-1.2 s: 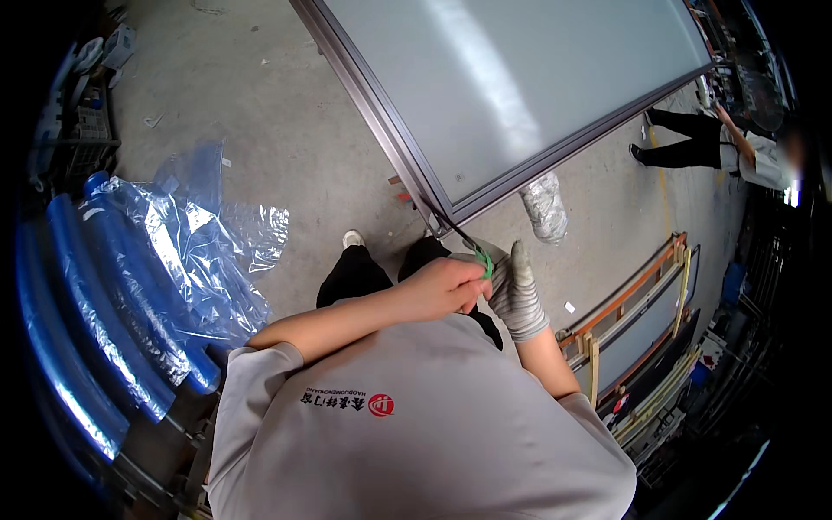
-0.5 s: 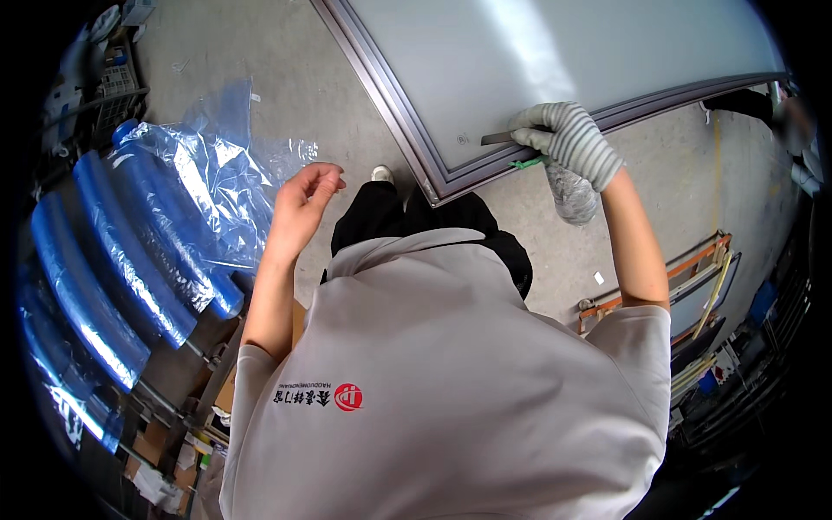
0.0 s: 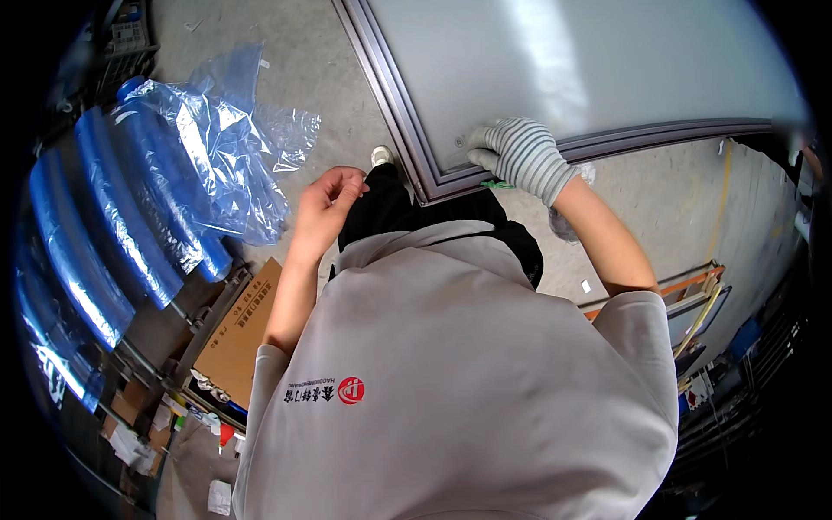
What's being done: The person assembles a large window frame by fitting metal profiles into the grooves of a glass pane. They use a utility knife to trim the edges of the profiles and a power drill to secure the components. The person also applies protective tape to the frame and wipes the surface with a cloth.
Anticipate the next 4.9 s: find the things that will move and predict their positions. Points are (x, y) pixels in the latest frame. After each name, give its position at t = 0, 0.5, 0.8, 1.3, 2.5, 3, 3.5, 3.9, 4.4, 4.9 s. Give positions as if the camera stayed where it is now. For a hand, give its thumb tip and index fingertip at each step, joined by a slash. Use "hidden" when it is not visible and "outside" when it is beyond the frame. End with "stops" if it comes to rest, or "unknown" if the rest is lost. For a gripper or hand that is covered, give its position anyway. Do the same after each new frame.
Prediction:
metal knife with green cord: (473, 147) (457, 156) (449, 160) (510, 152) (688, 239) (745, 200) (769, 152) (787, 125) (785, 109) (784, 108)
left hand: (358, 179)/(362, 178) (362, 184)/(366, 182) (364, 184)/(365, 182) (436, 186)/(442, 161) (698, 132)/(709, 108) (760, 132)/(766, 118) (774, 128)/(780, 118) (777, 126)/(778, 115) stops
right hand: (470, 153)/(472, 147) (460, 146)/(464, 139) (448, 149)/(455, 143) (511, 161)/(514, 149) (690, 244)/(684, 240) (746, 203)/(741, 201) (771, 155)/(766, 153) (789, 130)/(784, 128) (786, 113)/(784, 112) (786, 113)/(783, 112)

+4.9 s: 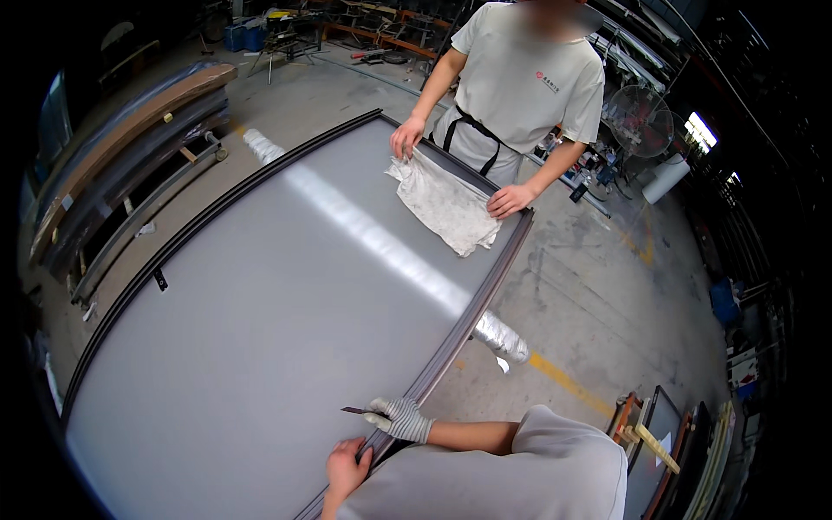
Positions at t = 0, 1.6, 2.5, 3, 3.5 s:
metal knife with green cord: (361, 412) (402, 356) (399, 346) stops
left hand: (371, 451)/(363, 441) (404, 405)/(401, 397) (395, 436)/(386, 421) stops
right hand: (368, 416)/(373, 412) (405, 360)/(416, 358) (403, 349)/(412, 347) stops

